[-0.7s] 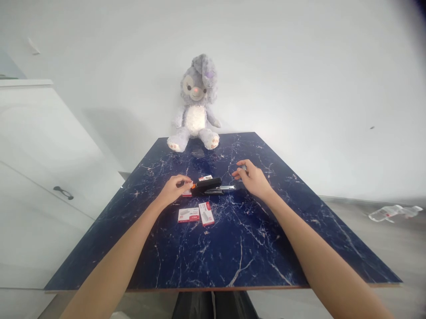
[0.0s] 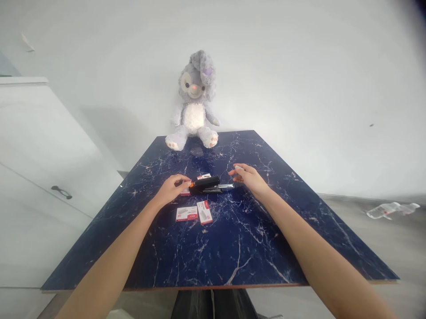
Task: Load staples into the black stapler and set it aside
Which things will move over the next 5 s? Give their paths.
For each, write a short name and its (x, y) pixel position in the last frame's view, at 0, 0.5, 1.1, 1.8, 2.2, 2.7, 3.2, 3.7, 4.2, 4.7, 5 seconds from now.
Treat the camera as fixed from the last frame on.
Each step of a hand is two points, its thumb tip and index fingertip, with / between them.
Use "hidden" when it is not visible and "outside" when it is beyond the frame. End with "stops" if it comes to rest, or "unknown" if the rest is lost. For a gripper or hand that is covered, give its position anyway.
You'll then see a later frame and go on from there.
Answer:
black stapler: (206, 184) (205, 185) (205, 184) (205, 184) (205, 184) (205, 184) (205, 184) (206, 185) (208, 184) (218, 189) (218, 188)
red and white staple box: (204, 212) (204, 212) (204, 212) (204, 212) (204, 212) (204, 212) (204, 212) (204, 212) (204, 212) (208, 218) (208, 200)
strip of metal staples: (236, 168) hidden hidden hidden hidden (225, 186) hidden hidden hidden hidden hidden
left hand: (190, 182)/(191, 182) (190, 182)/(191, 181) (190, 182)/(191, 181) (190, 182)/(191, 181) (190, 182)/(191, 181) (194, 193)/(197, 183) (194, 193)/(196, 183) (195, 194)/(197, 185) (202, 199)/(199, 189) (206, 232)/(210, 207) (208, 210)/(211, 195)
right hand: (236, 167)/(233, 166) (222, 185)/(219, 186) (223, 184)/(218, 186) (222, 187)/(219, 187) (224, 185)/(220, 180) (239, 183)/(235, 183) (227, 186)/(229, 188) (223, 186)/(228, 190) (224, 180)/(228, 190) stops

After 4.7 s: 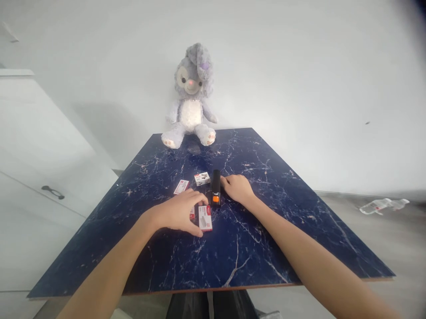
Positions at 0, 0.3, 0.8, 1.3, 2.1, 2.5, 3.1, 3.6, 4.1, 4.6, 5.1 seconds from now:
red and white staple box: (205, 218) (206, 200) (206, 209) stops
red and white staple box: (192, 215) (190, 213) (189, 210) (193, 199) (207, 198) (207, 197) (206, 201) stops
red and white staple box: (181, 187) (181, 187) (181, 187) (181, 187) (181, 187) (181, 187) (181, 188) (181, 189) (200, 190) (205, 194) (206, 194)
left hand: (203, 233)/(208, 206) (205, 210)/(208, 194) (194, 220)/(188, 210) (197, 209)/(196, 197) (208, 211)/(211, 181) (208, 210)/(209, 181) (203, 199)/(205, 181) (181, 198)/(185, 188) (201, 200)/(200, 184) (205, 207)/(206, 180) (207, 209)/(207, 179)

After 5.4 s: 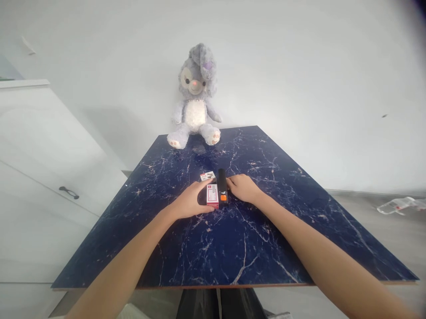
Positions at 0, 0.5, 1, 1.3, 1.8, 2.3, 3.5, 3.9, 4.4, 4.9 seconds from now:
black stapler: (222, 187) (220, 186) (221, 186) (221, 186) (221, 186) (245, 165) (266, 161) stops
red and white staple box: (214, 207) (214, 207) (214, 207) (214, 208) (214, 207) (242, 184) (259, 174) stops
red and white staple box: (213, 204) (213, 204) (213, 204) (214, 204) (213, 203) (241, 180) (258, 170) stops
red and white staple box: (212, 193) (212, 194) (212, 194) (212, 194) (211, 194) (239, 173) (258, 163) stops
small white box with black print: (208, 176) (207, 178) (209, 181) (210, 180) (209, 179) (234, 163) (251, 156) stops
left hand: (214, 209)/(213, 178) (201, 180)/(206, 174) (203, 182)/(211, 183) (211, 201)/(208, 174) (213, 214)/(206, 172) (243, 188)/(231, 158) (209, 173)/(211, 172) stops
right hand: (226, 178)/(229, 189) (224, 184)/(225, 188) (224, 184)/(225, 188) (224, 183)/(225, 188) (224, 184)/(226, 189) (246, 163)/(249, 164) (213, 176)/(211, 174) stops

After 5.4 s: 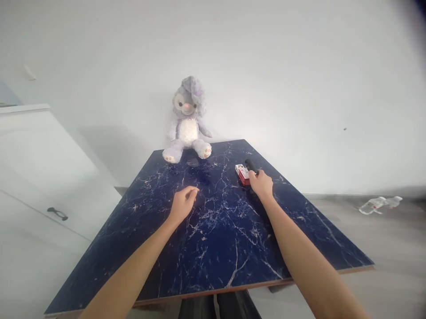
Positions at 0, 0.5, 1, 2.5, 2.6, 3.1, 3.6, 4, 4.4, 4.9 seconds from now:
black stapler: (252, 168) (211, 178) (171, 186) (172, 186) (173, 187) (173, 187) (173, 187) (173, 187) (171, 188) (170, 190)
red and white staple box: (245, 183) (205, 194) (161, 197) hidden hidden hidden hidden hidden hidden (158, 193)
red and white staple box: (244, 180) (204, 190) (160, 193) hidden hidden hidden hidden hidden hidden (156, 190)
red and white staple box: (244, 174) (203, 184) (161, 187) (157, 186) (157, 186) (157, 187) (157, 187) (157, 187) (157, 186) (148, 185)
small white box with black print: (240, 167) (200, 176) (167, 178) (171, 178) stops
left hand: (196, 190)/(199, 192) (183, 186)/(185, 184) (154, 184)/(149, 179) (160, 191)/(156, 180) (160, 190)/(157, 181) (161, 192)/(158, 183) (162, 192)/(159, 186) (159, 190)/(157, 183) (155, 189)/(155, 187) (144, 186)/(141, 183)
right hand: (253, 171)/(257, 170) (211, 181)/(213, 182) (176, 193)/(174, 184) (189, 183)/(183, 176) (189, 183)/(183, 176) (191, 181)/(185, 177) (193, 182)/(187, 178) (192, 182)/(187, 179) (194, 182)/(189, 180) (190, 183)/(186, 181)

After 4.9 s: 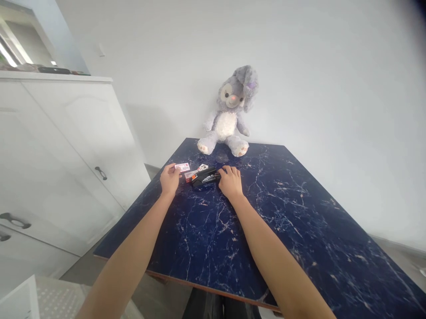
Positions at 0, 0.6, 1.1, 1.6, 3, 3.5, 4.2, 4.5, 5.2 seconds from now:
red and white staple box: (190, 175) (190, 175) (188, 166) (207, 175) (217, 188) (217, 189) (221, 189) (221, 192) (223, 189)
strip of metal staples: hidden hidden (232, 168) (243, 186) (240, 180) (239, 181) (233, 187) hidden hidden
left hand: (179, 167)/(176, 164) (183, 173)/(183, 171) (185, 167)/(184, 163) (200, 173)/(202, 170) (210, 184)/(209, 182) (211, 185)/(210, 184) (214, 186)/(213, 185) (215, 188)/(214, 187) (216, 191)/(213, 189)
right hand: (223, 177)/(218, 173) (223, 177)/(219, 172) (231, 169)/(231, 164) (247, 187)/(245, 187) (236, 191)/(234, 184) (240, 188)/(240, 181) (236, 190)/(236, 188) (233, 193)/(235, 187) (238, 190)/(236, 188)

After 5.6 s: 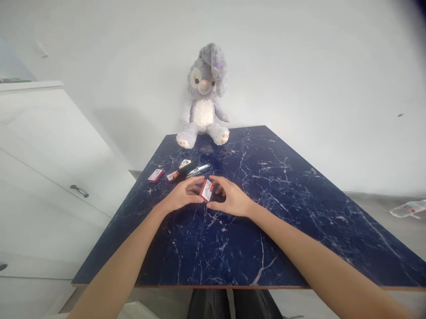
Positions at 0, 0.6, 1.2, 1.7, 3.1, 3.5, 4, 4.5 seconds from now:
left hand: (204, 200)/(206, 178) (208, 198)/(211, 186) (206, 192)/(207, 188) (203, 190)/(206, 188) (203, 191)/(206, 189) (203, 192)/(206, 190) (202, 191)/(207, 191) (204, 190)/(204, 186)
right hand: (210, 207)/(209, 178) (210, 206)/(208, 183) (214, 194)/(213, 192) (211, 194)/(208, 191) (212, 196)/(208, 195) (210, 198)/(206, 198) (209, 202)/(205, 201) (214, 189)/(211, 184)

